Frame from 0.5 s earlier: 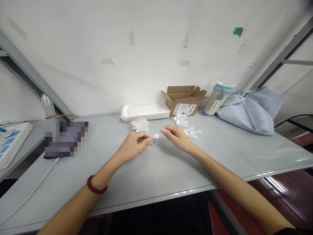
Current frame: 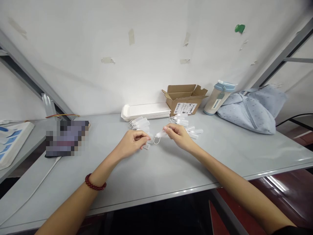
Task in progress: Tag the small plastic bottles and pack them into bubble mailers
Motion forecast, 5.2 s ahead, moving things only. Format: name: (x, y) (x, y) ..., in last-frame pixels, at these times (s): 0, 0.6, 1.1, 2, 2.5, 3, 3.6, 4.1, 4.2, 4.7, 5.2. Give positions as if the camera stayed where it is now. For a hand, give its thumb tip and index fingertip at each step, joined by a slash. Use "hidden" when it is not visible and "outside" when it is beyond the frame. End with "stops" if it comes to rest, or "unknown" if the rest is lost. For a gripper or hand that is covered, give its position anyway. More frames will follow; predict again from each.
small clear plastic bottle with ring: (161, 134) (159, 134) (146, 135) (146, 135) (148, 135) hidden hidden hidden hidden hidden hidden
small clear plastic bottle with ring: (145, 146) (145, 146) (145, 146) (145, 146) (145, 150) (145, 156) (146, 160) (148, 153) (148, 153) (146, 156) (148, 152)
left hand: (150, 138)/(151, 143) (150, 136)/(148, 141) (141, 129)/(138, 136) (139, 140)/(135, 139) (144, 150)/(145, 145) (148, 149)/(143, 140) (148, 167)/(153, 139) (150, 157)/(152, 140) (151, 155)/(151, 140) (147, 138)/(146, 134) (149, 152)/(145, 150)
right hand: (164, 126)/(166, 135) (163, 128)/(163, 135) (168, 122)/(167, 127) (176, 117)/(177, 123) (176, 117)/(178, 124) (182, 116)/(182, 120) (180, 118)/(182, 123) (181, 118)/(182, 123) (181, 118)/(182, 122) (186, 123)/(184, 123) (181, 123)/(180, 121)

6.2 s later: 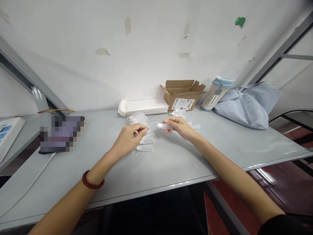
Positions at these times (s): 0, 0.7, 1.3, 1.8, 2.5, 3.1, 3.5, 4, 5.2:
small clear plastic bottle with ring: (165, 127) (164, 127) (162, 131) (162, 131) (161, 130) (161, 131) (160, 133) (158, 131) (157, 125)
right hand: (165, 121)/(164, 126) (164, 122)/(163, 128) (162, 125)/(161, 130) (161, 125)/(161, 131) (162, 125)/(161, 131) (160, 125)/(160, 132) (158, 126)/(159, 133) (158, 125)/(159, 131) (162, 124)/(158, 125)

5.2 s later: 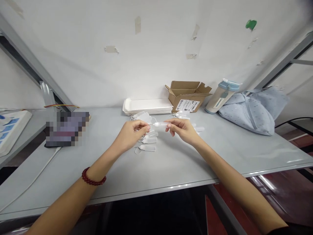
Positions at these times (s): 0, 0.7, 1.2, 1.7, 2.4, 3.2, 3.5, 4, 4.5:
small clear plastic bottle with ring: (161, 125) (151, 125) (146, 127) (146, 126) (147, 127) hidden hidden hidden hidden
small clear plastic bottle with ring: hidden hidden (181, 117) (182, 116) (181, 118) (169, 129) (167, 131) stops
left hand: (151, 127)/(150, 130) (144, 125)/(142, 130) (138, 129)/(135, 135) (138, 125)/(132, 134) (142, 126)/(138, 134) (156, 131)/(155, 135) stops
right hand: (167, 125)/(163, 125) (171, 120)/(169, 120) (182, 121)/(180, 116) (185, 119)/(181, 116) (178, 119)/(176, 117) (167, 125)/(165, 129) (165, 126)/(164, 130) (165, 126)/(164, 131) (164, 127)/(163, 132)

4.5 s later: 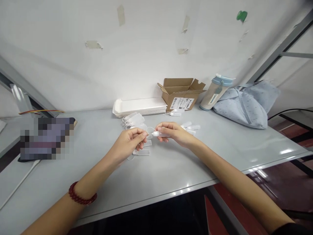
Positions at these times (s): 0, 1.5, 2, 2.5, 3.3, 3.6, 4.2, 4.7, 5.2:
small clear plastic bottle with ring: (160, 134) (158, 137) (157, 142) (143, 134) (140, 134) (140, 134) hidden hidden hidden
small clear plastic bottle with ring: (190, 132) (190, 132) (190, 132) (188, 131) (186, 129) (186, 129) (175, 137) (166, 148) (169, 142)
left hand: (149, 133)/(146, 139) (150, 137)/(148, 142) (151, 143)/(148, 149) (134, 135)/(133, 139) (128, 141)/(128, 145) (126, 141)/(127, 145) (140, 134)/(139, 136) (151, 144)/(151, 147) (148, 139)/(147, 144)
right hand: (158, 129)/(157, 134) (156, 130)/(155, 136) (153, 136)/(153, 140) (177, 127)/(179, 127) (185, 133)/(185, 130) (186, 133)/(184, 130) (170, 135)/(170, 135) (160, 146)/(160, 146) (162, 142)/(162, 141)

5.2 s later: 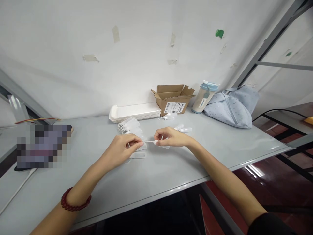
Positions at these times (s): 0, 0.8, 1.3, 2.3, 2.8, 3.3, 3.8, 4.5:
small clear plastic bottle with ring: (162, 144) (158, 145) (157, 143) (154, 143) (154, 141) (154, 143) (135, 129) (138, 144)
left hand: (143, 142)/(143, 147) (147, 142)/(147, 147) (148, 142)/(147, 149) (148, 142)/(145, 150) (147, 141)/(144, 149) (147, 144)/(144, 153) (125, 128)/(124, 133) (130, 141)/(124, 149)
right hand: (156, 144)/(157, 144) (153, 145)/(152, 146) (153, 144)/(152, 145) (149, 144)/(151, 139) (149, 143)/(151, 137) (149, 147)/(151, 141) (158, 131)/(156, 128) (180, 133)/(170, 127)

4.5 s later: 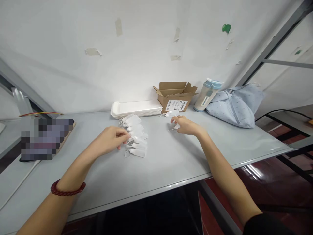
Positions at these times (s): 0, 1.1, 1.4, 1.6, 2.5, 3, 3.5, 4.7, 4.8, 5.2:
small clear plastic bottle with ring: (178, 126) (174, 124) (164, 129) (159, 133) (161, 131) (160, 132) (159, 135) stops
left hand: (132, 136)/(125, 144) (130, 137)/(123, 145) (142, 136)/(143, 132) (147, 140)/(147, 136) (145, 138)/(144, 143) (145, 139)/(145, 143) (147, 138)/(147, 143) (147, 137)/(144, 144) stops
right hand: (181, 130)/(172, 124) (176, 126)/(171, 125) (163, 132)/(160, 130) (159, 137)/(155, 134) (159, 134)/(156, 133) (159, 135)/(156, 133) (156, 138)/(155, 136) stops

